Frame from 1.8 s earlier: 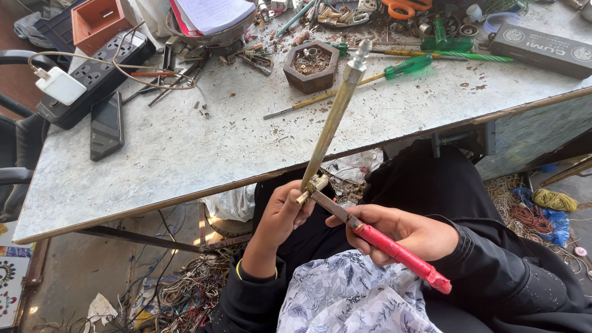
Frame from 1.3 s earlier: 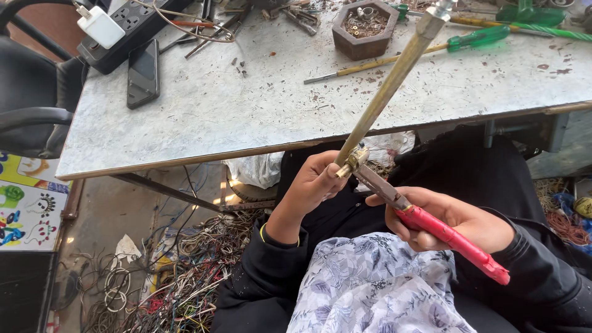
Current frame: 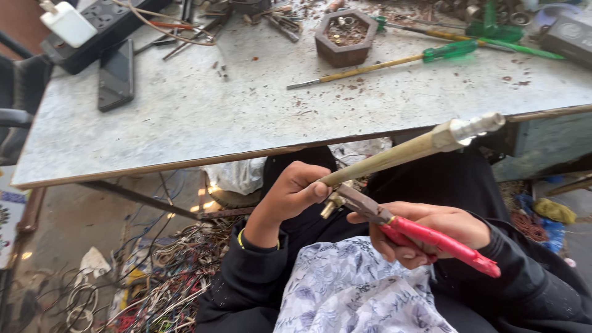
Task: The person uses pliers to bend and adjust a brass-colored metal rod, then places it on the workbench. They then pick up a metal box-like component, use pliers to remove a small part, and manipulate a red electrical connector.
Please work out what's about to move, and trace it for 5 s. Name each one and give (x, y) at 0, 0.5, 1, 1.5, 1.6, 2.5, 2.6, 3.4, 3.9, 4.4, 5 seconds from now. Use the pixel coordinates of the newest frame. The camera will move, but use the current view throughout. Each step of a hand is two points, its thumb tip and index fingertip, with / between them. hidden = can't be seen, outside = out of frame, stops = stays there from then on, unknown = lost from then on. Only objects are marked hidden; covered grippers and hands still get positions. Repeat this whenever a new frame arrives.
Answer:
brass pipe with valve: (375, 164) (378, 177) (389, 159) (384, 154) (382, 152) (396, 172) (395, 176) (402, 175) (412, 201) (437, 217) (412, 235)
red-handled pliers: (407, 229) (406, 225) (399, 216) (399, 215) (400, 214) (384, 223) (382, 228) (409, 219) (407, 232) (419, 246) (420, 265)
left hand: (325, 188)/(320, 199) (329, 191)/(323, 201) (328, 194)/(335, 195) (328, 194)/(348, 191) (329, 192)/(344, 192) (346, 191)/(340, 184) (344, 191)/(337, 184) (331, 192)/(343, 174) (342, 207)/(335, 220) (364, 218)/(359, 225) (368, 238)/(343, 237)
right hand: (396, 232)/(354, 219) (396, 220)/(354, 217) (396, 200)/(349, 214) (415, 179)/(348, 213) (421, 178)/(348, 213) (390, 238)/(343, 216) (380, 232)/(340, 215) (400, 251)/(371, 234) (410, 263)/(384, 250) (413, 264)/(389, 249) (413, 271)/(385, 267)

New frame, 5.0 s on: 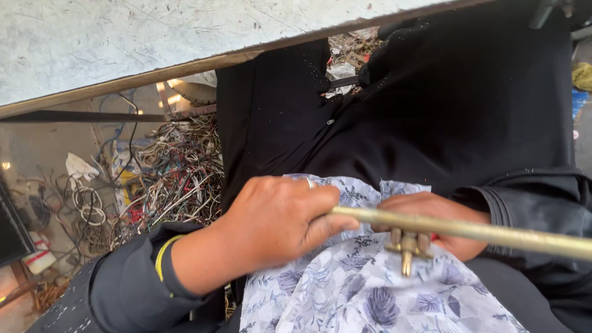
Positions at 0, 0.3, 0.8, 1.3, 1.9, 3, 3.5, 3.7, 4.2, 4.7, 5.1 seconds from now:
brass pipe with valve: (426, 225) (431, 192) (457, 110) (434, 115) (437, 106) (412, 144) (427, 133) (415, 113) (427, 23) outside outside
red-handled pliers: (424, 239) (422, 212) (451, 203) (438, 248) (480, 294) (454, 280) (481, 279) (493, 282) (452, 218) (435, 222) (420, 222)
left hand: (355, 227)/(319, 215) (348, 204)/(313, 198) (362, 155)/(342, 175) (343, 158)/(343, 169) (342, 155)/(342, 159) (330, 173)/(307, 146) (336, 169)/(311, 143) (334, 160)/(316, 137) (361, 157)/(369, 148) (346, 143)/(344, 132) (356, 148)/(349, 117)
right hand: (413, 251)/(376, 233) (400, 221)/(379, 219) (438, 239)/(368, 186) (404, 254)/(355, 181) (436, 285)/(349, 205) (414, 257)/(359, 218) (404, 240)/(381, 204) (409, 230)/(392, 194) (397, 198)/(393, 151) (405, 210)/(390, 140) (395, 211)/(378, 143)

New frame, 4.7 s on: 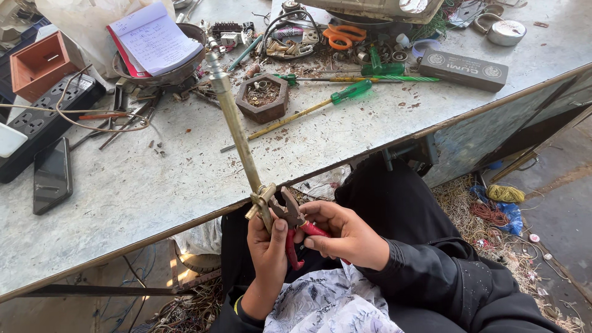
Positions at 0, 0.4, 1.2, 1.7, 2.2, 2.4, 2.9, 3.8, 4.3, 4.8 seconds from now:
brass pipe with valve: (248, 165) (248, 152) (224, 156) (230, 147) (246, 153) (240, 154) (231, 154) (340, 185) (323, 208) (325, 211)
red-handled pliers: (301, 227) (297, 230) (296, 228) (302, 223) (303, 206) (307, 196) (339, 126) (314, 135) stops
left hand: (279, 220)/(280, 218) (279, 217)/(277, 207) (242, 211)/(256, 199) (247, 209)/(255, 198) (258, 210)/(259, 199) (250, 210)/(260, 198) (235, 203)/(267, 203) (305, 221)/(308, 202) (307, 227)/(307, 210) (304, 229)/(308, 213)
right hand: (309, 242)/(296, 212) (305, 244)/(292, 215) (306, 250)/(286, 246) (314, 241)/(288, 233) (312, 228)/(296, 228) (317, 221)/(300, 208) (344, 145)/(358, 135) (345, 186)/(337, 183) (333, 208)/(325, 203) (331, 216)/(325, 209)

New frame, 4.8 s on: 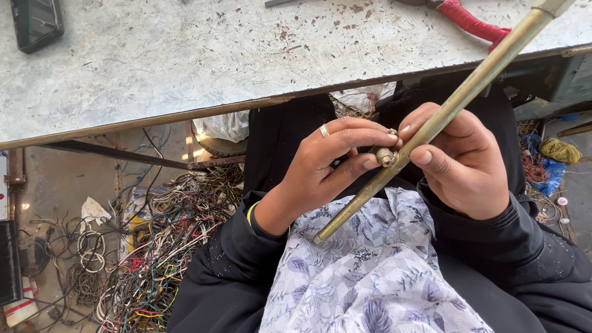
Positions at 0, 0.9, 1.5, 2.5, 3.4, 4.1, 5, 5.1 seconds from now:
brass pipe with valve: (416, 143) (398, 141) (387, 161) (343, 143) (341, 117) (342, 174) (344, 191) (348, 199)
left hand: (378, 161)/(391, 140) (369, 164)/(376, 140) (376, 176)/(381, 161) (347, 154)/(346, 109) (345, 141)/(336, 104) (362, 156)/(367, 145) (370, 183)/(377, 163) (372, 188)/(381, 169)
right hand: (422, 153)/(414, 139) (419, 141)/(407, 112) (390, 124)/(388, 104) (376, 157)/(376, 131) (382, 164)/(374, 139) (382, 169)/(378, 142) (389, 173)/(390, 155) (393, 174)/(391, 154)

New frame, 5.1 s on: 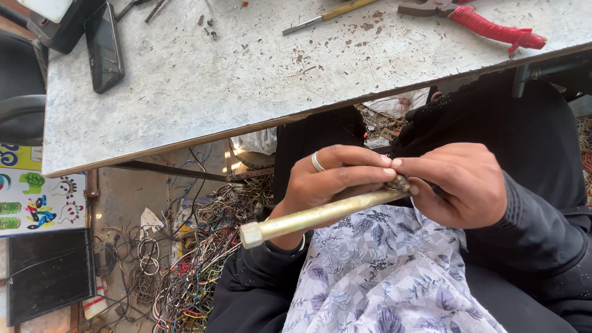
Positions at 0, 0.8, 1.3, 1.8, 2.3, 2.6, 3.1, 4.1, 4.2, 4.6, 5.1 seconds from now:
brass pipe with valve: (361, 203) (361, 168) (345, 159) (322, 143) (330, 138) (348, 135) outside outside outside outside outside
left hand: (383, 192)/(389, 173) (370, 163)/(367, 144) (264, 147)/(279, 108) (234, 139)/(241, 102) (260, 134)/(252, 103) (271, 128)/(260, 107) (260, 129)/(262, 117) (270, 132)/(275, 135) (267, 134)/(273, 134) (272, 130)/(279, 133) (285, 134)/(289, 133)
right hand: (408, 176)/(402, 158) (410, 159)/(406, 140) (376, 175)/(373, 135) (368, 173)/(362, 141) (382, 161)/(367, 148) (391, 153)/(384, 138) outside outside outside outside outside

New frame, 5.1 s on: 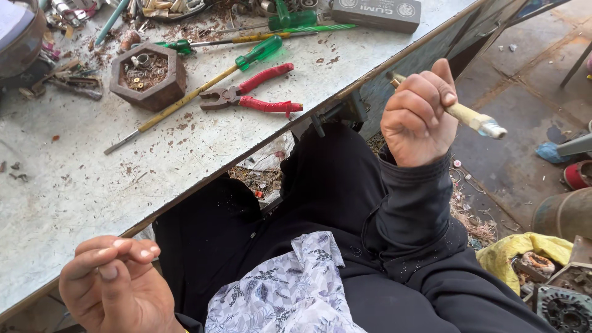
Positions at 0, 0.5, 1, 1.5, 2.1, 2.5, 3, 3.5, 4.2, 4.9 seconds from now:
brass pipe with valve: (439, 102) (435, 104) (402, 110) (438, 112) (277, 198) (255, 236) (212, 238) (251, 214) (459, 62) (443, 64)
left hand: (106, 260)/(114, 256) (119, 255)/(127, 250) (128, 250)/(132, 246) (124, 248)/(132, 245) (223, 255)/(206, 225) (257, 288)/(257, 255) (212, 258)/(198, 243) (222, 267)/(204, 248) (189, 266)/(153, 240) (191, 263)/(161, 237)
right hand: (444, 58)/(456, 109) (436, 72)/(467, 115) (422, 89)/(451, 121) (476, 129)/(493, 148) (267, 167)/(267, 196) (240, 202)/(236, 240) (252, 255)/(241, 243) (252, 220)/(237, 195) (424, 61)/(442, 57) (402, 70)/(421, 68)

